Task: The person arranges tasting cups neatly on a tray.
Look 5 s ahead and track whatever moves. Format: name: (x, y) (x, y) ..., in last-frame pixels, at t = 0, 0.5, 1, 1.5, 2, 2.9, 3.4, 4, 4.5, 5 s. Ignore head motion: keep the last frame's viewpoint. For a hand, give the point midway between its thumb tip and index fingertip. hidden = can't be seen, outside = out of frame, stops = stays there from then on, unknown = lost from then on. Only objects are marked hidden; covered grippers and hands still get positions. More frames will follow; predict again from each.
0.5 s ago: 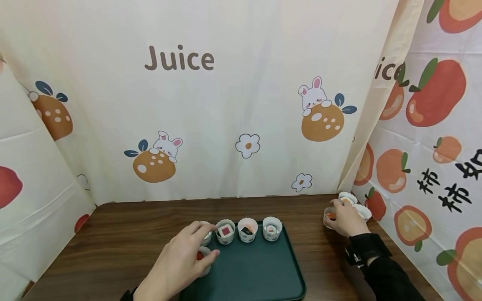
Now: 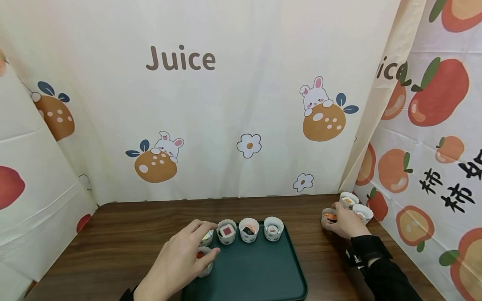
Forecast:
white paper cup with orange oval sushi: (330, 218) (328, 220) (323, 217) (316, 217) (312, 218) (302, 222) (299, 226) (286, 237) (279, 245) (272, 252)
left hand: (218, 244) (217, 243) (217, 243) (216, 243) (218, 242) (222, 243) (224, 244) (234, 250) (240, 255) (244, 261)
right hand: (331, 217) (328, 220) (321, 219) (313, 218) (308, 220) (297, 223) (293, 228) (279, 239) (271, 246) (263, 255)

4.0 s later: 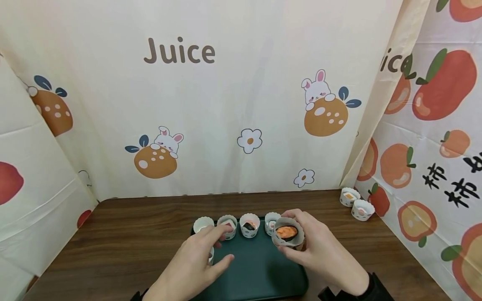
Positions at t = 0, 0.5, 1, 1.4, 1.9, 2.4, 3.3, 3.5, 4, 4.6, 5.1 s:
white paper cup with orange oval sushi: (288, 233) (280, 241) (273, 248) (266, 256) (262, 261) (259, 259) (246, 255) (244, 256) (239, 259) (241, 265) (238, 259)
left hand: (235, 247) (241, 251) (245, 257) (247, 259) (249, 259) (248, 259) (248, 257) (248, 257) (251, 259) (255, 267) (248, 260)
right hand: (280, 235) (272, 242) (263, 251) (257, 260) (252, 265) (251, 262) (250, 258) (250, 259) (251, 265) (251, 273) (258, 269)

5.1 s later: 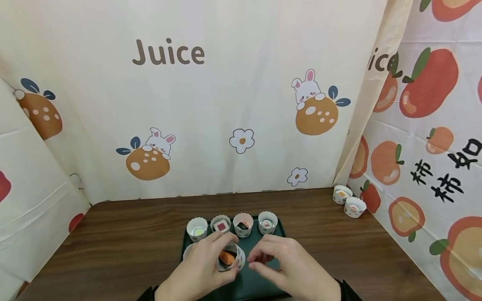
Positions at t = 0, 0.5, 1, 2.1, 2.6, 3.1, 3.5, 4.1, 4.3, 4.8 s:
white paper cup with orange oval sushi: (230, 258) (223, 253) stops
left hand: (240, 259) (231, 254) (232, 255) (231, 252) (232, 254) (231, 256) (232, 254) (225, 243) (223, 241) (215, 237)
right hand: (248, 268) (256, 262) (255, 262) (253, 263) (257, 260) (257, 259) (257, 257) (278, 227) (295, 210) (333, 195)

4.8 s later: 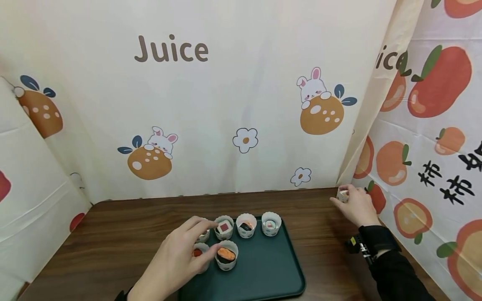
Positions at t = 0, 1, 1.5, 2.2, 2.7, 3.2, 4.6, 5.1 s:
white paper cup with salmon-centered square sushi: (361, 208) (358, 206) (357, 207) (355, 206) (346, 201) (330, 201) (294, 212) (277, 224)
right hand: (338, 196) (367, 208) (365, 210) (361, 207) (349, 201) (330, 202) (292, 215) (275, 227)

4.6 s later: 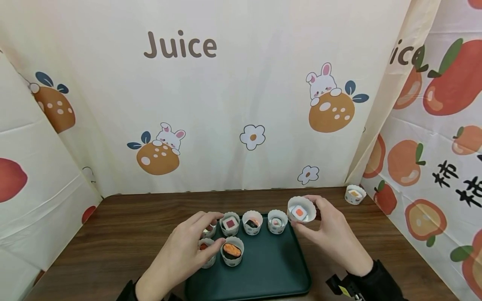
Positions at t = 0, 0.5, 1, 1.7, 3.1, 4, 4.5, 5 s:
white paper cup with salmon-centered square sushi: (301, 211) (284, 222) (269, 235) (260, 247) (245, 250) (252, 250) (259, 247) (262, 249)
left hand: (224, 232) (229, 234) (240, 243) (251, 251) (250, 249) (261, 250) (268, 248) (269, 251)
right hand: (299, 214) (282, 225) (265, 237) (254, 250) (254, 254) (269, 253) (281, 241) (281, 241)

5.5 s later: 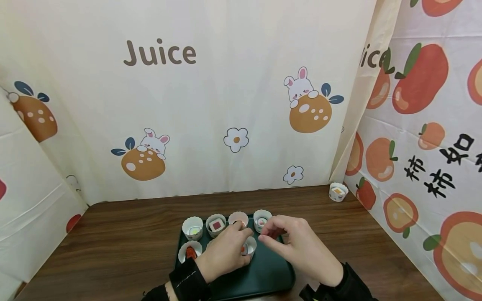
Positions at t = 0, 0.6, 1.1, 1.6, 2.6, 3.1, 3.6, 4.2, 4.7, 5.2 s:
left hand: (252, 250) (252, 248) (252, 248) (244, 239) (203, 235) (199, 233) stops
right hand: (260, 241) (259, 241) (259, 241) (259, 241) (265, 231) (305, 197) (335, 188) (340, 190) (340, 193) (337, 196)

